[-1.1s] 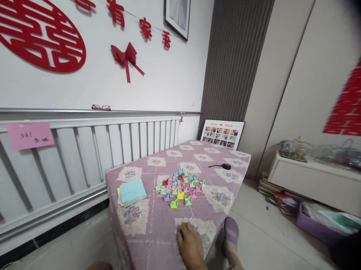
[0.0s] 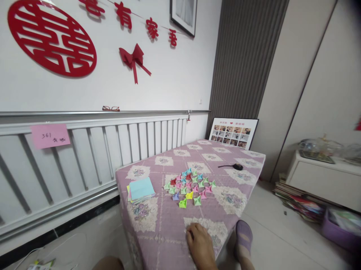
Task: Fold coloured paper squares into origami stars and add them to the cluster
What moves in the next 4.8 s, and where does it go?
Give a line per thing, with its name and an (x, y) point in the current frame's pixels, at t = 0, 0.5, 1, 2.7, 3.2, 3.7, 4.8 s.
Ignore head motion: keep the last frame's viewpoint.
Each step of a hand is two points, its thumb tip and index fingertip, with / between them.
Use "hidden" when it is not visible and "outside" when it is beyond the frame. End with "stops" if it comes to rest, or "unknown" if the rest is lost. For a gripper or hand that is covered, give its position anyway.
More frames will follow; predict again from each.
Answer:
light blue paper square: (142, 188) (142, 188) (142, 188) (142, 184) (141, 184) (142, 186) (172, 232)

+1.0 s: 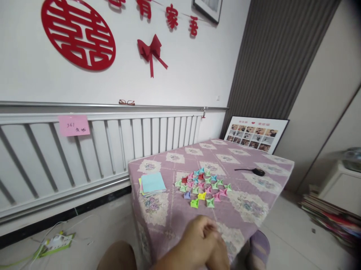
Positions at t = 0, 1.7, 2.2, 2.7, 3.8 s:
light blue paper square: (152, 182) (153, 179) (153, 179) (154, 181) (184, 232)
left hand: (204, 226)/(207, 221) (154, 187)/(151, 185) (154, 186)/(150, 185) (151, 182)/(151, 183) (167, 252)/(169, 230)

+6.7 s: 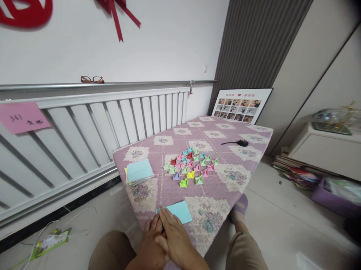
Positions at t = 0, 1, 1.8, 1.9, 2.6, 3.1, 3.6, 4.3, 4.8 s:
left hand: (169, 247)/(173, 220) (157, 246)/(161, 222) (160, 224)/(164, 225) (160, 224)/(164, 226) (155, 225)/(157, 228) (157, 220)/(156, 226) (158, 220)/(155, 225) (160, 222)/(162, 221) (165, 230)/(169, 224)
right hand: (157, 239)/(158, 212) (184, 215)/(183, 206) (171, 227)/(167, 223) (173, 227)/(168, 224) (173, 227)/(175, 233) (174, 223)/(176, 229) (174, 222)/(177, 229) (177, 223)/(177, 225) (175, 227)/(172, 228)

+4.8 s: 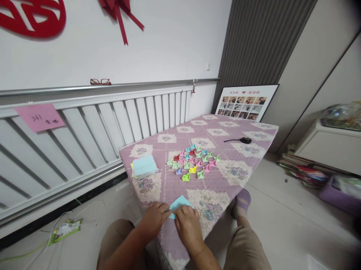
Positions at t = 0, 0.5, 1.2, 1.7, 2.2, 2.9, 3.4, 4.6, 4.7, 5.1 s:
light blue paper square: (178, 206) (177, 208) (179, 206) (177, 203) (187, 200) (177, 210) stops
left hand: (169, 218)/(172, 213) (151, 220)/(162, 214) (166, 216)/(166, 215) (169, 211)/(170, 211) (159, 207)/(163, 204) (165, 223)/(174, 213) (167, 223)/(173, 220) (164, 211)/(163, 216) stops
right hand: (177, 215)/(175, 216) (174, 219)/(174, 219) (175, 219)/(175, 219) (178, 214)/(176, 218) (194, 204)/(194, 210) (183, 209)/(185, 203) (183, 212)/(182, 205) (179, 213)/(181, 218) stops

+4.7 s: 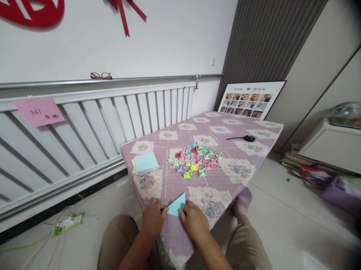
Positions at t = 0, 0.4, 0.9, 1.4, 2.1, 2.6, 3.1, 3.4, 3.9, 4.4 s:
light blue paper square: (178, 205) (178, 205) (179, 206) (178, 205) (178, 205) (181, 207) (183, 223) (181, 230) (181, 244) (185, 255)
left hand: (165, 207)/(163, 212) (165, 206)/(162, 210) (170, 213)/(172, 211) (168, 222)/(176, 213) (166, 221)/(174, 212) (160, 225)/(163, 210) (184, 236)/(184, 237) (183, 237)/(182, 244) (177, 247)/(181, 244) (184, 256)/(187, 259)
right hand: (181, 210)/(182, 214) (181, 210)/(182, 212) (182, 210)/(182, 211) (183, 211)/(183, 208) (183, 214)/(186, 195) (186, 216)/(189, 200) (187, 234)/(193, 216) (187, 243)/(188, 227) (204, 244)/(200, 236) (193, 253)/(193, 263)

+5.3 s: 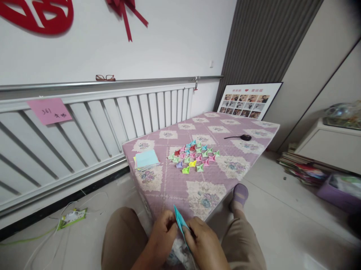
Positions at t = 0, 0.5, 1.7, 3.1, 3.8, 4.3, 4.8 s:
light blue paper square: (180, 223) (178, 220) (184, 230) (178, 215) (178, 214) (176, 212) (173, 209)
left hand: (179, 222)/(177, 224) (183, 224)/(178, 221) (173, 226)/(179, 220) (175, 212)/(179, 208) (175, 226)/(179, 210) (183, 253)/(182, 221) (183, 257)/(180, 227)
right hand: (185, 225)/(187, 235) (187, 225)/(187, 232) (194, 224)/(190, 220) (188, 213)/(181, 212) (186, 223)/(178, 214) (187, 221)/(178, 212) (173, 225)/(170, 207)

